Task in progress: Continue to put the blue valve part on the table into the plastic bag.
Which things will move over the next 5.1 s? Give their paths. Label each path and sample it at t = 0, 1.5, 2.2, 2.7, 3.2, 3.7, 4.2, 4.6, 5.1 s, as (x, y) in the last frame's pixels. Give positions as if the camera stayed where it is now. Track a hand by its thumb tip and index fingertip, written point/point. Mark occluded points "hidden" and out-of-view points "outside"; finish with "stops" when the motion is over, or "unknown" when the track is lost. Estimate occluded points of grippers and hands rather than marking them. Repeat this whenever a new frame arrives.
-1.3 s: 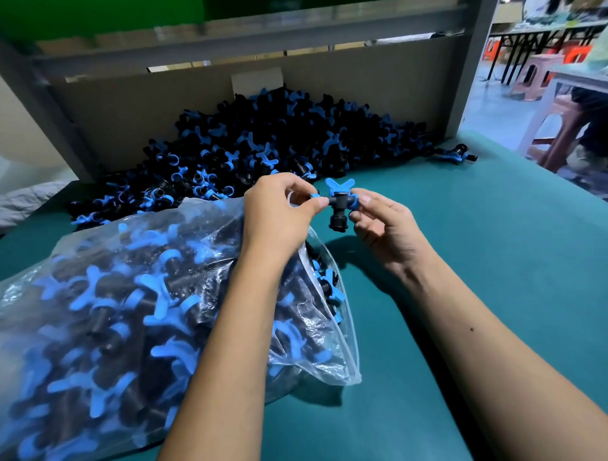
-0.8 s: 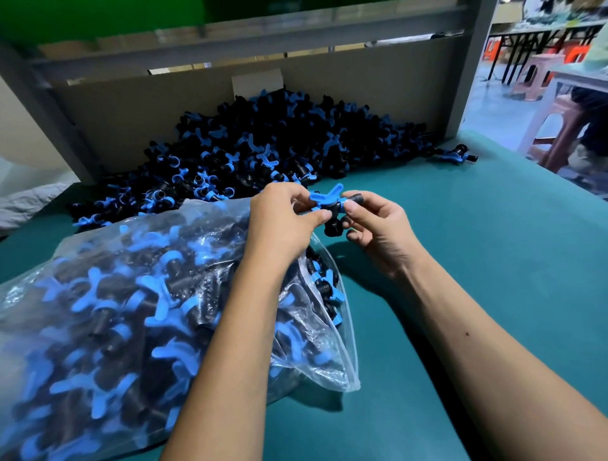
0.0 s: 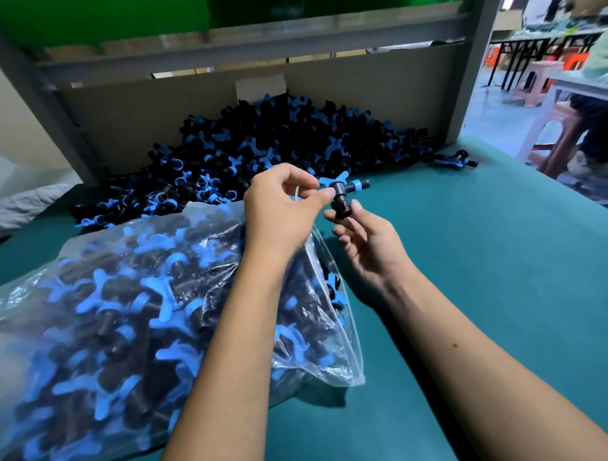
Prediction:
clear plastic bag of valves: (163, 321) (165, 321) (167, 319) (168, 320) (168, 319) (168, 319) (170, 319) (163, 323) (148, 331)
black valve with blue handle: hidden hidden (355, 201) (337, 205) (337, 203) (331, 188) (352, 182) (326, 223) (315, 231)
left hand: (330, 190)/(317, 189) (313, 225)/(326, 221) (322, 188)/(317, 179) (328, 199)/(324, 201) (329, 204)/(321, 198) (319, 189)/(309, 193) (303, 165)/(314, 193) (276, 146)/(285, 159) (279, 118)/(285, 134)
right hand: (347, 206)/(331, 208) (307, 215)/(304, 196) (373, 192)/(362, 190) (347, 197)/(339, 209) (354, 197)/(345, 200) (362, 187)/(365, 198) (359, 197)/(344, 202) (335, 236)/(334, 215) (320, 248)/(313, 229)

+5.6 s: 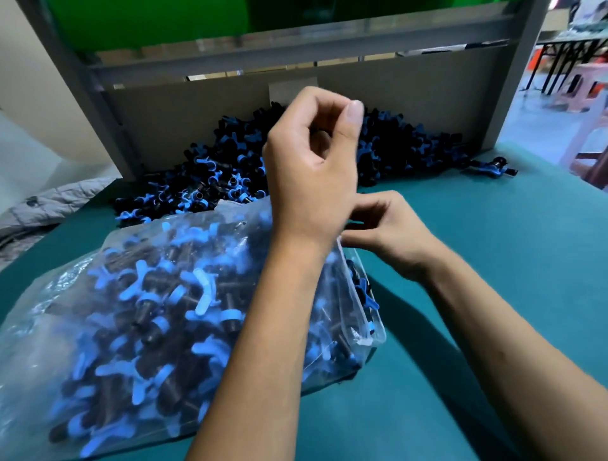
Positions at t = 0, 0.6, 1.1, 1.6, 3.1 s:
clear plastic bag of valves: (190, 321) (188, 323) (191, 319) (193, 320) (201, 313)
black valve with blue handle: hidden hidden (362, 218) (382, 242) (358, 216)
left hand: (345, 115)/(347, 133) (344, 150)/(347, 165) (348, 204)/(350, 214) (377, 213)/(364, 206) (357, 214)/(354, 204)
right hand: (332, 247)/(325, 230) (344, 208)/(338, 207) (351, 227)/(351, 215) (377, 201)/(367, 230) (368, 224)/(372, 216)

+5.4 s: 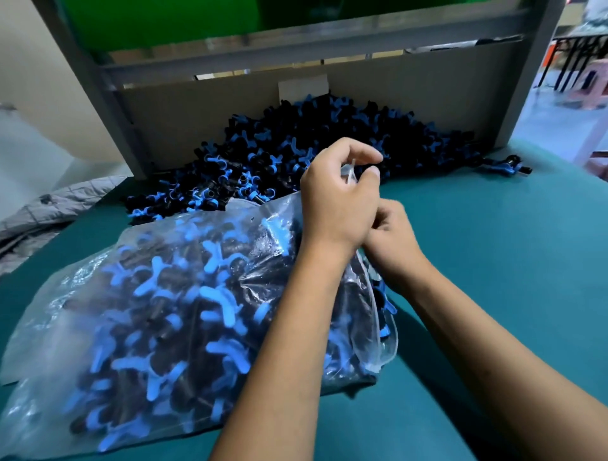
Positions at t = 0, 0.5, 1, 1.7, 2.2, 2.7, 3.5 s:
clear plastic bag of valves: (199, 318) (201, 316) (207, 313) stops
black valve with blue handle: hidden hidden (369, 205) (385, 230) (381, 225) (384, 219) (395, 193)
left hand: (363, 175)/(375, 165) (356, 214)/(362, 217) (358, 211)/(366, 215) (384, 212)/(376, 203) (390, 211)/(363, 187) (383, 204)/(355, 188) (361, 167)/(346, 176)

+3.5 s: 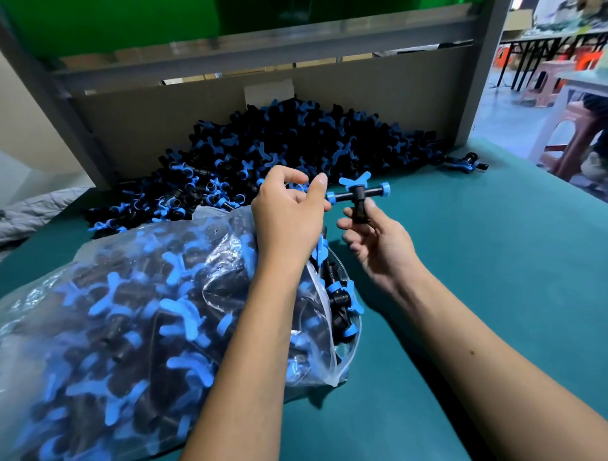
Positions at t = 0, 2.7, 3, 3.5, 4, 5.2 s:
clear plastic bag of valves: (173, 328) (128, 353) (134, 353) (149, 348) (157, 340) (157, 340)
black valve with blue handle: hidden hidden hidden (312, 207) (351, 209) (338, 212)
left hand: (321, 171)/(308, 180) (274, 173)/(277, 175) (279, 195)/(287, 199) (292, 239)/(298, 229) (314, 205)/(301, 204) (319, 203)/(308, 222)
right hand: (361, 203)/(344, 215) (251, 238)/(241, 231) (318, 200)/(306, 198) (299, 230)/(299, 222) (373, 198)/(366, 202) (365, 203)/(361, 201)

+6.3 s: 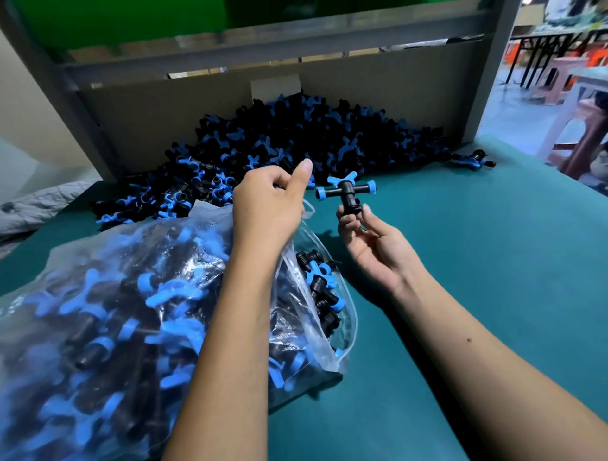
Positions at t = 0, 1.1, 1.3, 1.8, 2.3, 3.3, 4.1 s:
clear plastic bag of valves: (169, 325) (170, 321) (198, 307) (238, 282) (238, 282) (181, 318) (179, 316)
black valve with blue handle: (472, 161) (472, 161) (472, 161) (472, 161) (418, 190) (350, 210) (352, 207)
left hand: (305, 158)/(297, 197) (308, 211)/(320, 207) (323, 239)/(338, 237) (364, 219)/(348, 226) (361, 217)/(350, 224) (347, 211)/(340, 206) (332, 201)/(326, 197)
right hand: (359, 209)/(342, 209) (333, 212)/(333, 212) (404, 196)/(403, 194) (449, 176)/(462, 156) (430, 201)/(416, 199) (371, 212)/(352, 211) (376, 205)/(375, 205)

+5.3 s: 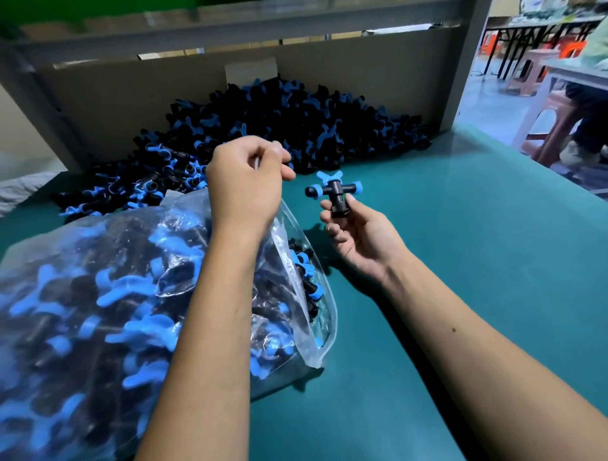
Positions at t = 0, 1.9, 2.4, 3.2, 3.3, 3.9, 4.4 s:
black valve with blue handle: (241, 176) (241, 176) (309, 179) (322, 196) (321, 197) (318, 191) (311, 187)

